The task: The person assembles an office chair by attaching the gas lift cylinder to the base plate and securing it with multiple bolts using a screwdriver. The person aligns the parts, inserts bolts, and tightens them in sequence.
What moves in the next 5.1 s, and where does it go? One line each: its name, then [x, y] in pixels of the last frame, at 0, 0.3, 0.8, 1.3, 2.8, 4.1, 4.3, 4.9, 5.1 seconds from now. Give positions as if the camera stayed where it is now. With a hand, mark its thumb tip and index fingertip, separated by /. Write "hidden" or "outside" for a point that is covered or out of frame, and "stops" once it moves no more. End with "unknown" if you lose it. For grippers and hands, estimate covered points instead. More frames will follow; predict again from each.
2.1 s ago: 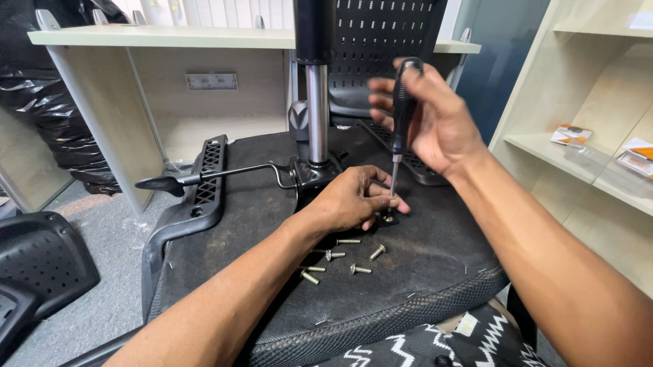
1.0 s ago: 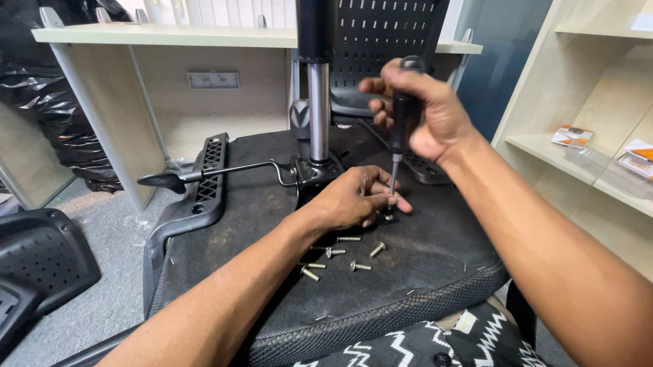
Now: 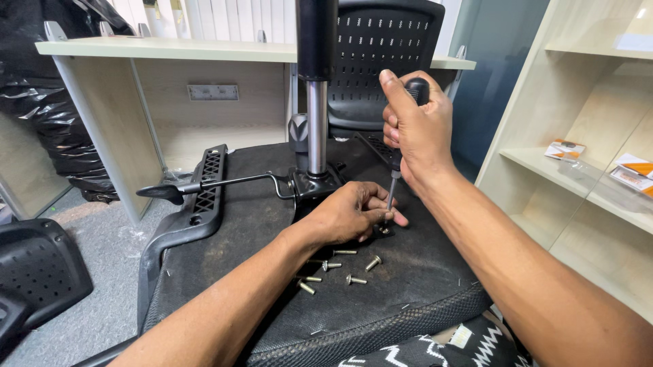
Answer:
black-handled screwdriver: [402, 143] [405, 143] [395, 143] [397, 144] [395, 179] stops
silver bolt: [332, 265] [332, 265] [332, 265] [332, 265] [332, 265] [306, 206] [303, 211] [284, 238] [283, 242]
left hand: [390, 212]/[391, 208] [388, 212]/[392, 208] [390, 209]/[393, 206] [388, 211]/[391, 207] [324, 248]/[330, 243] [298, 210]/[305, 202] [296, 218]/[305, 209] [276, 237]/[288, 228] [276, 243]/[288, 235]
right hand: [384, 75]/[397, 97] [390, 75]/[402, 99] [374, 83]/[368, 92] [373, 79]/[389, 100] [439, 113]/[427, 136] [435, 119]/[426, 143] stops

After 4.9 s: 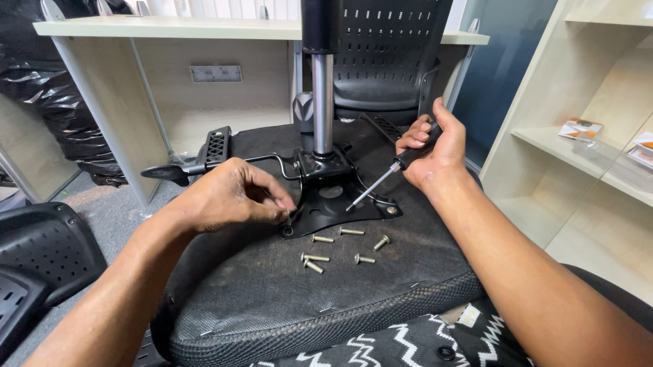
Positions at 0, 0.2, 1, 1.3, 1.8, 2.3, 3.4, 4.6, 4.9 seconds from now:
left hand: [280, 217]/[292, 208] [280, 222]/[292, 215] [279, 228]/[294, 220] [281, 231]/[294, 222] [279, 230]/[293, 223] [278, 226]/[289, 218] [283, 248]/[295, 226] [282, 236]/[290, 225] [285, 234]/[292, 225]
right hand: [442, 95]/[432, 121] [440, 95]/[430, 120] [439, 95]/[431, 121] [439, 95]/[430, 122] [439, 95]/[430, 122] [440, 96]/[430, 124] [436, 102]/[428, 126] stops

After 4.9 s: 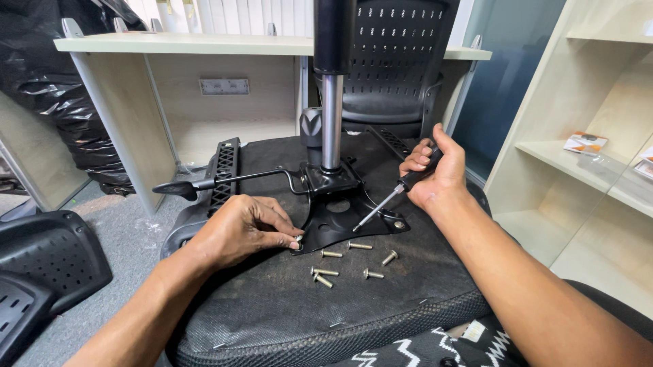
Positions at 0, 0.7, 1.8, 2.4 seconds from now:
silver bolt: [299, 240] [289, 226] hidden hidden
left hand: [293, 246]/[299, 237] [281, 236]/[288, 224] [314, 211]/[296, 218] [324, 187]/[325, 193]
right hand: [439, 121]/[432, 144] [437, 121]/[430, 142] [447, 118]/[433, 142] [453, 118]/[436, 139]

